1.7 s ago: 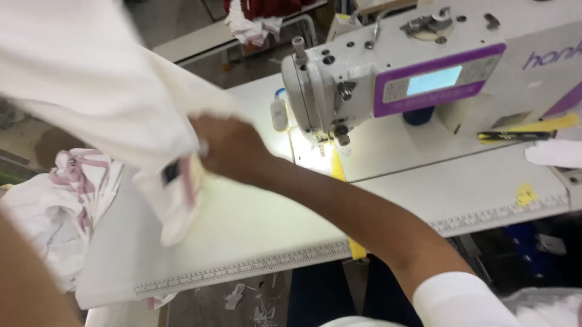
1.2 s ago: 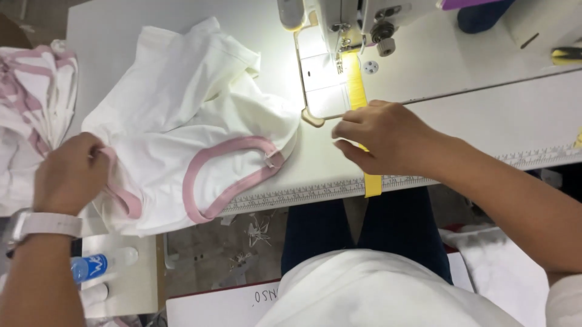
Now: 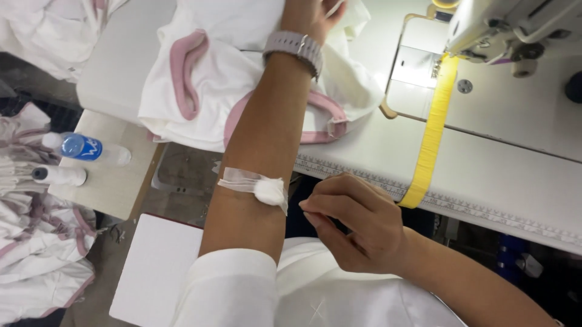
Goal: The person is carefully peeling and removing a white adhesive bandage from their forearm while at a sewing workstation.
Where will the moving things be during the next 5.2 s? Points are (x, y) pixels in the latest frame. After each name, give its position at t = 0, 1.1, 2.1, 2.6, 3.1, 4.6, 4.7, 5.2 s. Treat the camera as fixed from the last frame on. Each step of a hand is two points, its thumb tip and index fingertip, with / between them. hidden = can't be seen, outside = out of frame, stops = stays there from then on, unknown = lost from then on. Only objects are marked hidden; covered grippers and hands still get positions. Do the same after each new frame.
white adhesive bandage with cotton pad: (266, 190) (259, 209) (266, 204) (267, 205) (272, 206) (277, 203) stops
left hand: outside (334, 24)/(338, 24) (307, 6)/(310, 15) (308, 6)/(312, 16) (309, 7)/(313, 15) (313, 8)/(316, 16) stops
right hand: (314, 211)/(309, 206) (267, 199)/(244, 191) (284, 218)/(286, 216) (290, 215)/(284, 217) (292, 216)/(284, 217) (299, 207)/(291, 210) stops

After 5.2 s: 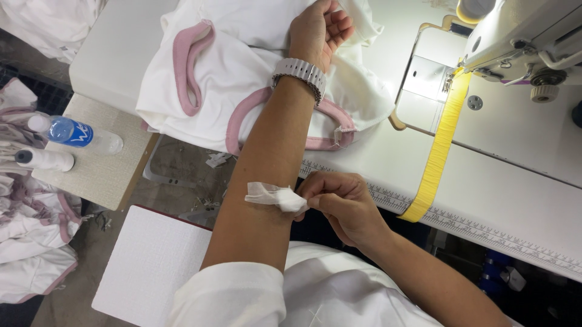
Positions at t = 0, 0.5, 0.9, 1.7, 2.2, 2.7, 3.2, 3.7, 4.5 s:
white adhesive bandage with cotton pad: (286, 199) (286, 199) (287, 198) (284, 196) (278, 184) (281, 189) (279, 199) (251, 194) (253, 192)
right hand: (310, 203)/(301, 206) (311, 202)/(305, 206) (314, 198)/(309, 201) (314, 187)/(316, 195) (303, 165)/(302, 175) (306, 177)/(307, 187) (318, 182)/(314, 182) (255, 205)/(256, 197) (259, 198)/(253, 192)

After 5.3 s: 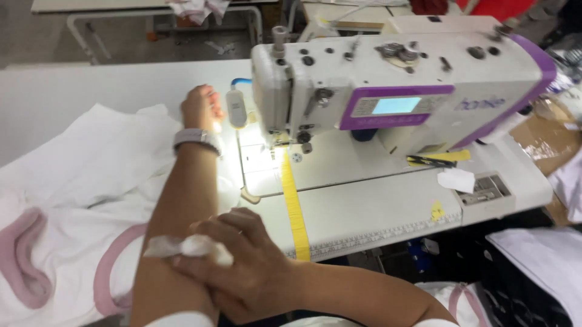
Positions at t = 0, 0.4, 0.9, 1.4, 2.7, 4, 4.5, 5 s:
white adhesive bandage with cotton pad: (195, 247) (205, 246) (206, 242) (188, 240) (206, 236) (196, 236) (190, 240) (211, 229)
left hand: (209, 88)/(212, 88) (238, 96)/(240, 102) (236, 93)/(244, 95) (237, 96)/(242, 99) (236, 94)/(248, 95) (239, 100)/(243, 102) (244, 94)/(254, 95) (243, 104)/(237, 104)
right hand: (210, 284)/(177, 260) (214, 267)/(186, 256) (209, 242)/(203, 223) (181, 228)/(173, 227) (207, 230)/(207, 243) (217, 242)/(205, 207) (191, 242)/(163, 225) unknown

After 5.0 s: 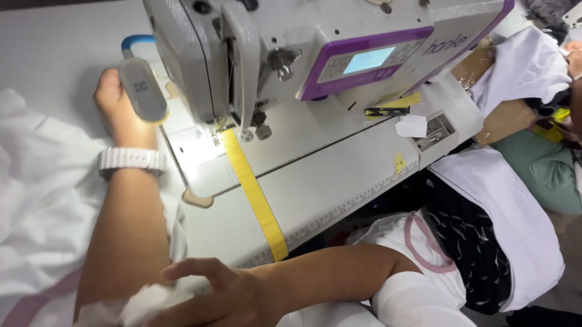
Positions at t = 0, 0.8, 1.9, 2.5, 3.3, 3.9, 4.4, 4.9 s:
white adhesive bandage with cotton pad: (133, 303) (185, 260) (154, 280) (159, 277) (157, 275) (151, 266) hidden hidden
left hand: (144, 74)/(134, 76) (146, 71)/(152, 83) (150, 69)/(156, 82) (149, 71)/(157, 81) (156, 72)/(158, 79) (133, 69)/(112, 59) (146, 73)/(136, 66) (153, 70)/(151, 62)

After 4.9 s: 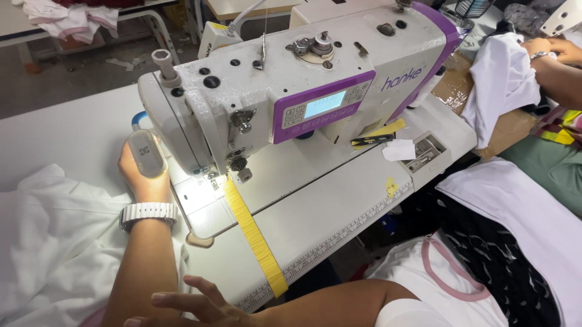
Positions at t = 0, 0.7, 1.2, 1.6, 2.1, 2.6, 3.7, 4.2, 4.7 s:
white adhesive bandage with cotton pad: hidden outside outside (171, 323) (155, 322) (158, 321) (125, 326) outside outside
left hand: (157, 143)/(154, 136) (158, 136)/(153, 132) (155, 134)/(161, 131) (156, 137)/(146, 154) (155, 134)/(166, 138) (159, 138)/(149, 155) (161, 136)/(156, 151) (154, 135)/(157, 156) (174, 139)/(175, 144)
right hand: outside outside outside outside (161, 292)/(155, 300) outside/(161, 299) (140, 322)/(125, 314) outside outside

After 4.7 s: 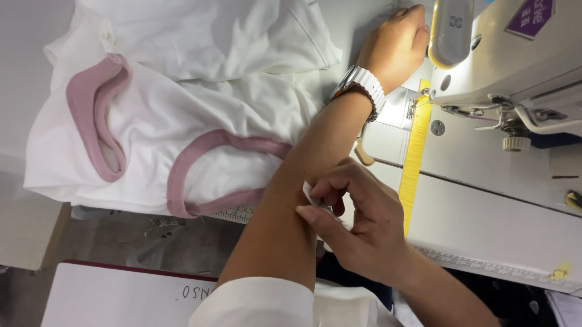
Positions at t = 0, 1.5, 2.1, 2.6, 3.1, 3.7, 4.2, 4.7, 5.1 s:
white adhesive bandage with cotton pad: (314, 196) (316, 206) (311, 201) (309, 203) (364, 247) outside outside outside outside
left hand: (421, 29)/(412, 35) (419, 30)/(417, 36) (416, 40)/(412, 43) (412, 43)/(409, 44) (399, 65)/(415, 49) (309, 52)/(293, 53) (305, 54)/(294, 55) (298, 56)/(296, 50) (300, 55)/(296, 53)
right hand: (304, 205)/(321, 200) (317, 192)/(309, 173) (323, 194)/(319, 184) (325, 197)/(324, 194) (405, 255)/(393, 260) outside outside outside outside

